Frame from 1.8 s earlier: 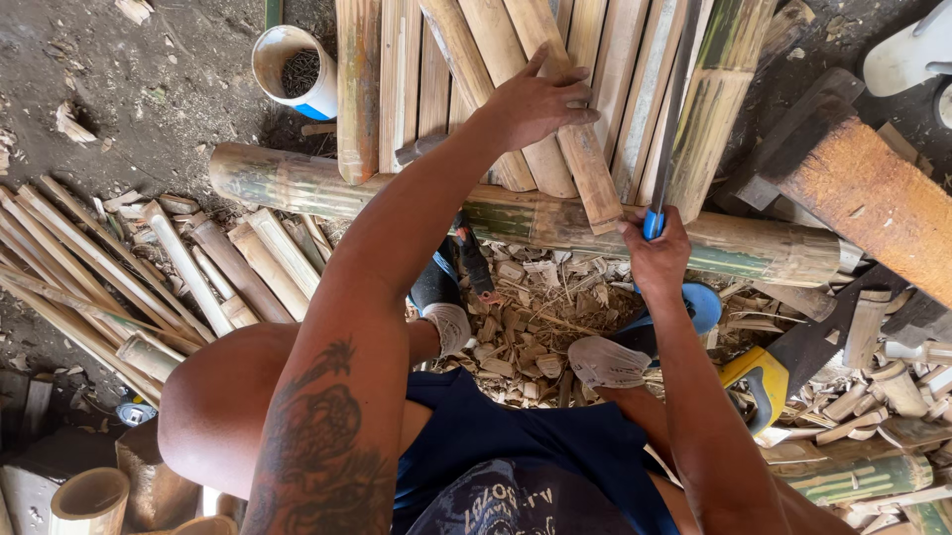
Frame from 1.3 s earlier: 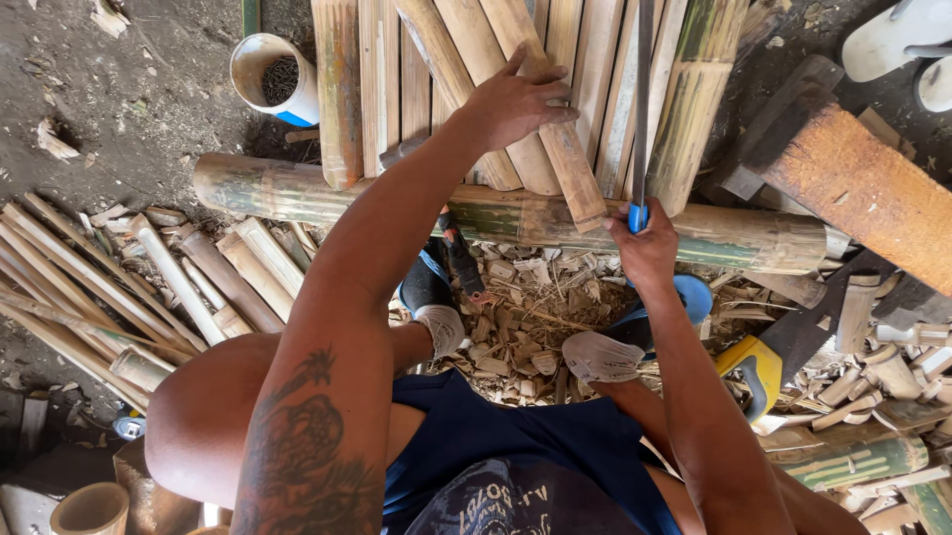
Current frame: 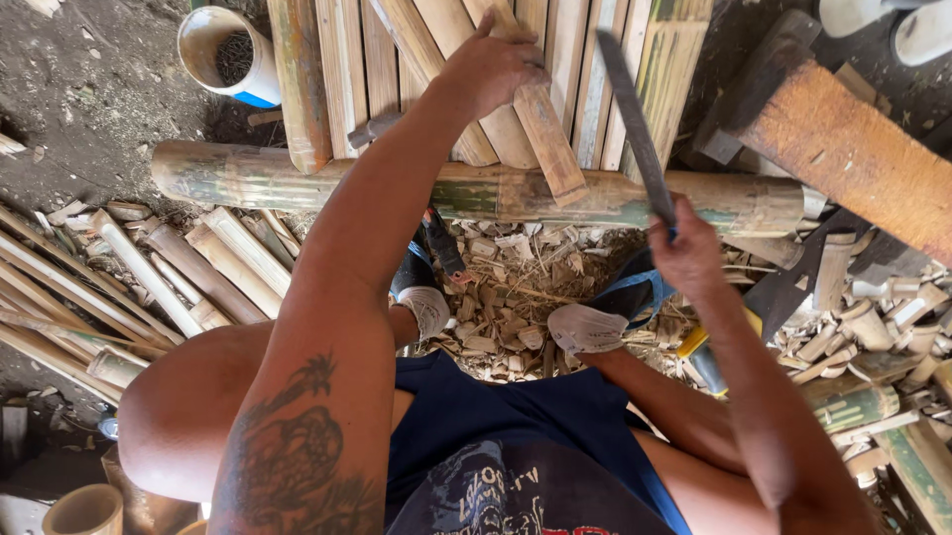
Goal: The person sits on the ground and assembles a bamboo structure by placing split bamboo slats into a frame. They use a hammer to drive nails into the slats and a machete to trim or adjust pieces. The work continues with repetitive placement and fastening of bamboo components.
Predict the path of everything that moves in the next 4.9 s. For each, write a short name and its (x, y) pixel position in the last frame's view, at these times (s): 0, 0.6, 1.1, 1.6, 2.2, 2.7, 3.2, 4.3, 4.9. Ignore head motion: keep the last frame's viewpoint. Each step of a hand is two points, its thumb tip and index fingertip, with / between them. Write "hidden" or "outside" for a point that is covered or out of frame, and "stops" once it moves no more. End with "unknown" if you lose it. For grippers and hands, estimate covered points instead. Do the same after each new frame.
machete with blue handle: (640, 141) (673, 208) (669, 204) (675, 197) (872, 159) outside (841, 133) (819, 117) (819, 173)
tan split bamboo slat: (525, 82) (521, 80) (520, 78) (519, 84) (671, 151) (709, 184) (725, 189) (614, 179) (508, 50)
left hand: (503, 97)/(541, 86) (505, 99)/(541, 89) (502, 104)/(541, 90) (505, 106)/(541, 87) (679, 185)/(676, 137) (727, 199)/(714, 195) (691, 237)/(701, 197) (633, 213)/(635, 162) (492, 72)/(532, 32)
right hand: (644, 218)/(656, 205) (694, 225)/(716, 215) (689, 219)/(708, 213) (730, 210)/(704, 196) (827, 248)/(861, 252) (898, 274)/(948, 268) (836, 195)/(867, 182) (772, 209)/(829, 193) (558, 183)/(586, 157)

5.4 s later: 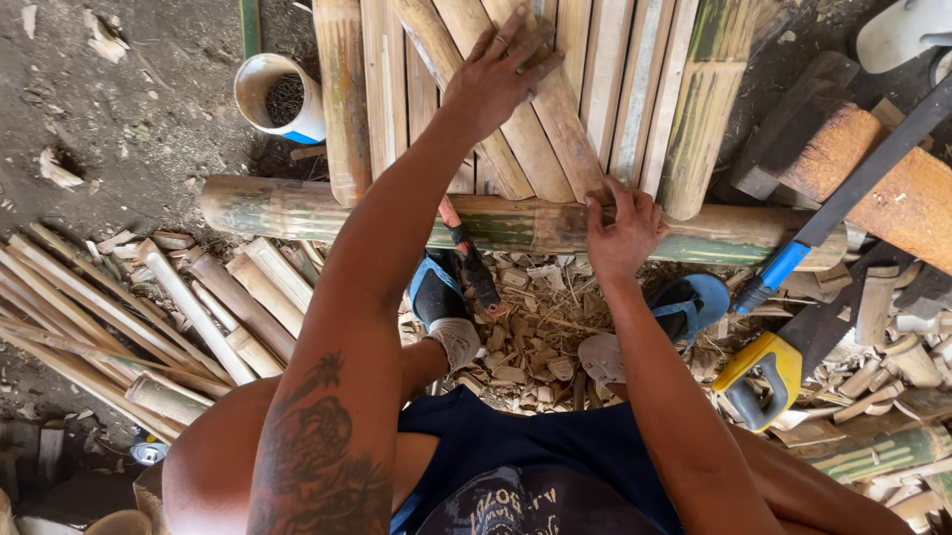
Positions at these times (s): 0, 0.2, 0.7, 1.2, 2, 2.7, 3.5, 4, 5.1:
tan split bamboo slat: (543, 82) (548, 88) (549, 62) stops
claw hammer: (458, 233) (458, 233) (447, 227) (419, 217) (417, 207) (435, 221) (694, 299) (670, 284) (674, 265)
left hand: (533, 96)/(559, 54) (534, 94)/(559, 54) (453, 88)/(462, 43) (283, 108)/(279, 104) (286, 127)/(283, 125) (275, 100)/(280, 89) (606, 206)/(608, 206) (604, 213)/(602, 205) (591, 207)/(615, 153)
right hand: (591, 202)/(608, 181) (593, 203)/(609, 182) (455, 224)/(472, 194) (425, 198)/(431, 177) (427, 193)/(431, 173) (436, 195)/(439, 173) (674, 305)/(709, 254) (652, 292)/(665, 237) (656, 281)/(675, 228)

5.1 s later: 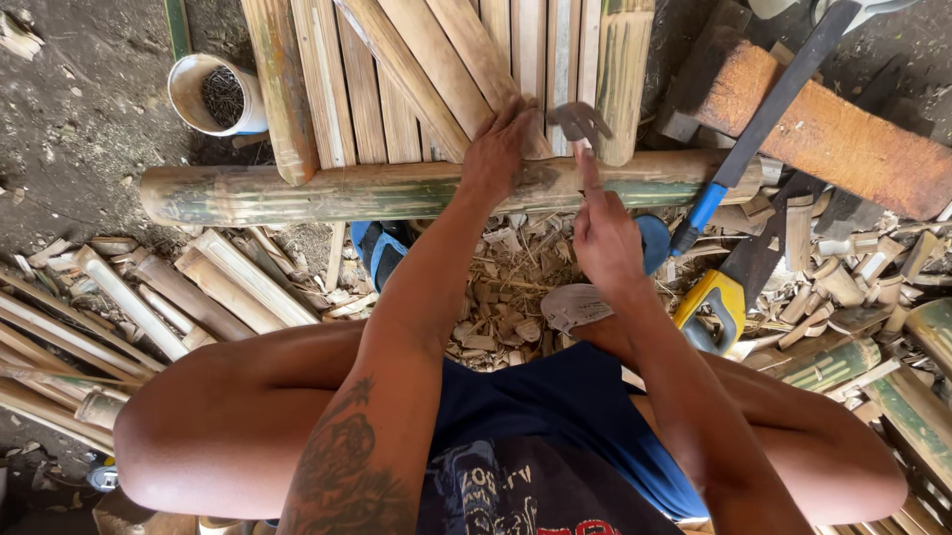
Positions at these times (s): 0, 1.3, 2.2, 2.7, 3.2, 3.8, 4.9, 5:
claw hammer: (592, 181) (412, 133) (408, 129) (401, 123) outside outside outside outside
left hand: (522, 158)/(537, 103) (187, 71)/(183, 65) (208, 113)/(204, 112) (207, 65)/(205, 60) outside outside (427, 1)/outside (427, 2)/outside
right hand: (585, 213)/(593, 156) (364, 149)/(326, 97) (368, 148)/(337, 93) (369, 141)/(334, 87) outside outside outside outside

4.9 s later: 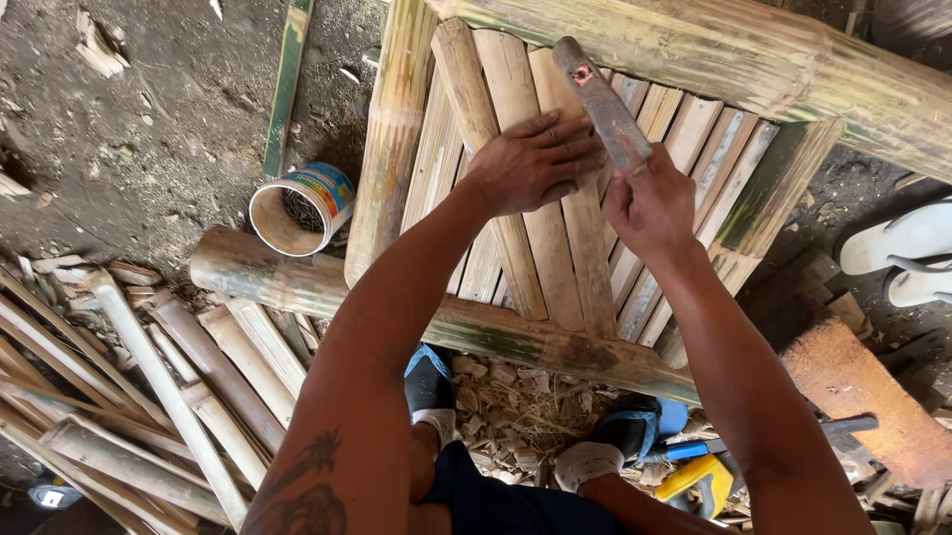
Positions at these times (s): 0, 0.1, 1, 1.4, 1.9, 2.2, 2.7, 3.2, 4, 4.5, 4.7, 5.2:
machete with blue handle: (826, 428) (826, 428) (826, 428) (826, 428) (826, 428) (826, 428) (826, 428) (826, 428) (826, 428) (826, 428) (826, 428) (781, 419)
claw hammer: (622, 141) (620, 132) (622, 116) (644, 138) (593, 196) (539, 230) (541, 242) stops
brownish split bamboo slat: (220, 372) (220, 372) (220, 372) (220, 372) (220, 372) (220, 372) (220, 372) (190, 434) (594, 261) (662, 258) (661, 254) (749, 394)
left hand: (580, 195)/(603, 158) (580, 196)/(604, 160) (580, 195)/(604, 158) (579, 194)/(600, 158) (461, 255)/(470, 248) (286, 322)/(289, 295) (244, 478)/(220, 462) (194, 446)/(184, 438) (598, 339)/(670, 331) (621, 286)/(630, 247) (659, 250)/(624, 204) (804, 420)/(800, 362)
right hand: (623, 166)/(625, 121) (619, 160)/(625, 114) (622, 144)/(622, 103) (630, 151)/(631, 107) (596, 252)/(609, 213) (504, 317)/(499, 286) outside/(219, 519) (294, 513)/(274, 480) (649, 423)/(710, 385) (655, 358)/(696, 326) (675, 387)/(707, 360) (697, 425)/(733, 451)

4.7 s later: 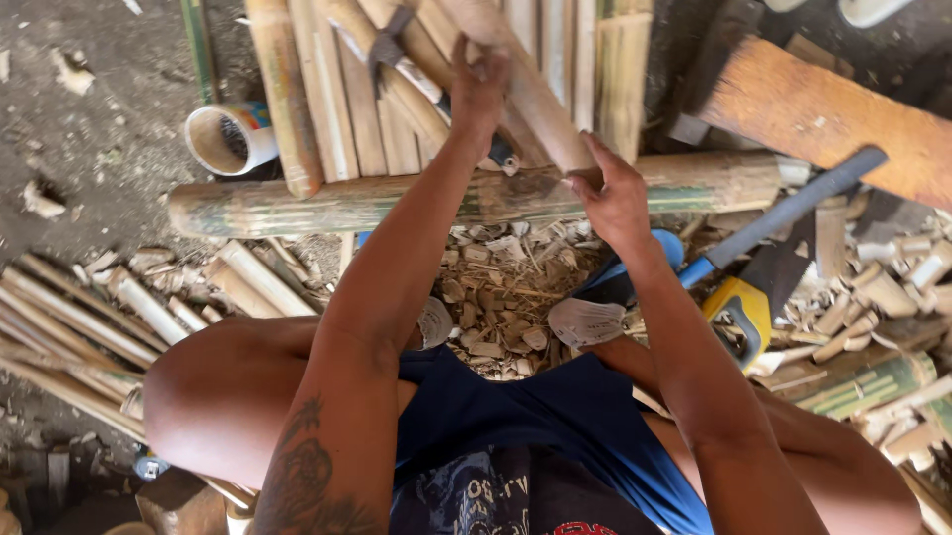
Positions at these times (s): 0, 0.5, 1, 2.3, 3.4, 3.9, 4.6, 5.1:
machete with blue handle: (771, 223) (770, 213) (930, 115) (749, 84) (605, 109) (604, 107) (604, 110) (634, 118)
brownish split bamboo slat: (513, 71) (636, 157) (642, 177) (635, 167) (535, 107) (533, 111) (538, 115) (533, 120)
left hand: (503, 65)/(470, 47) (680, 147)/(658, 99) (654, 188)/(646, 171) (644, 183)/(636, 158) (500, 137)/(557, 117) (514, 112)/(551, 100) (520, 109)/(544, 95) (502, 113)/(541, 99)
right hand: (573, 182)/(586, 142) (684, 252)/(729, 262) (861, 184)/(911, 160) (728, 152)/(757, 146) (605, 214)/(620, 199) (597, 197)/(615, 185) (598, 197)/(616, 183) (637, 208)/(649, 182)

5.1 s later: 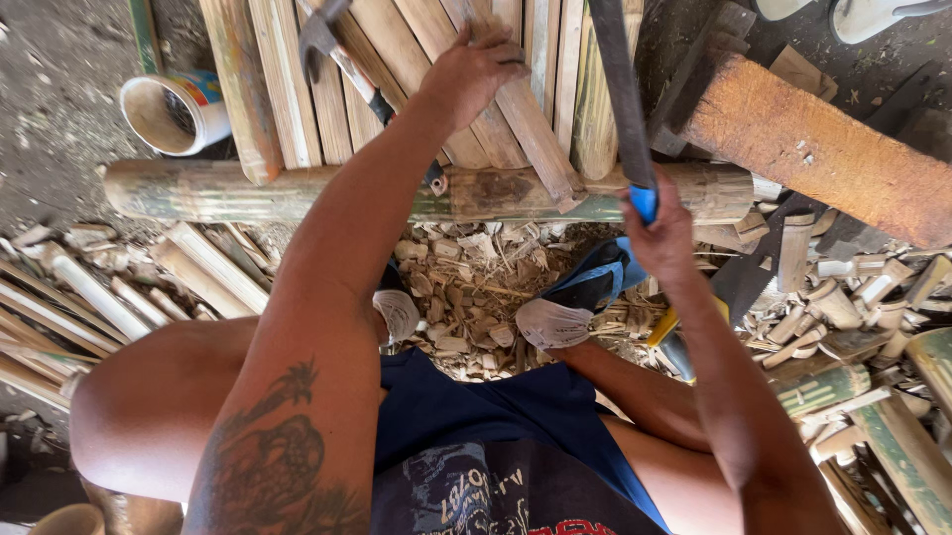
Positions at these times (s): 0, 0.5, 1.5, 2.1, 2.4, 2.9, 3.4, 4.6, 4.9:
machete with blue handle: (625, 97) (686, 199) (648, 179) (641, 178) (644, 180) (712, 184) (911, 124) (820, 47) outside
brownish split bamboo slat: (513, 89) (517, 85) (508, 77) (507, 79) (508, 80) (516, 71) (615, 135) (668, 156) (650, 164)
left hand: (477, 82)/(522, 67) (485, 78)/(528, 62) (483, 84)/(528, 61) (480, 82)/(525, 59) (477, 84)/(527, 61) (485, 81)/(529, 56) (606, 173)/(655, 117) (666, 173)/(662, 152) (658, 170)/(651, 147)
right hand: (623, 200)/(638, 170) (722, 218)/(737, 206) (671, 188)/(688, 181) (667, 191)/(680, 180) (666, 191)/(679, 179) (769, 207)/(766, 193) (845, 210)/(870, 200) (756, 166)/(768, 160) outside

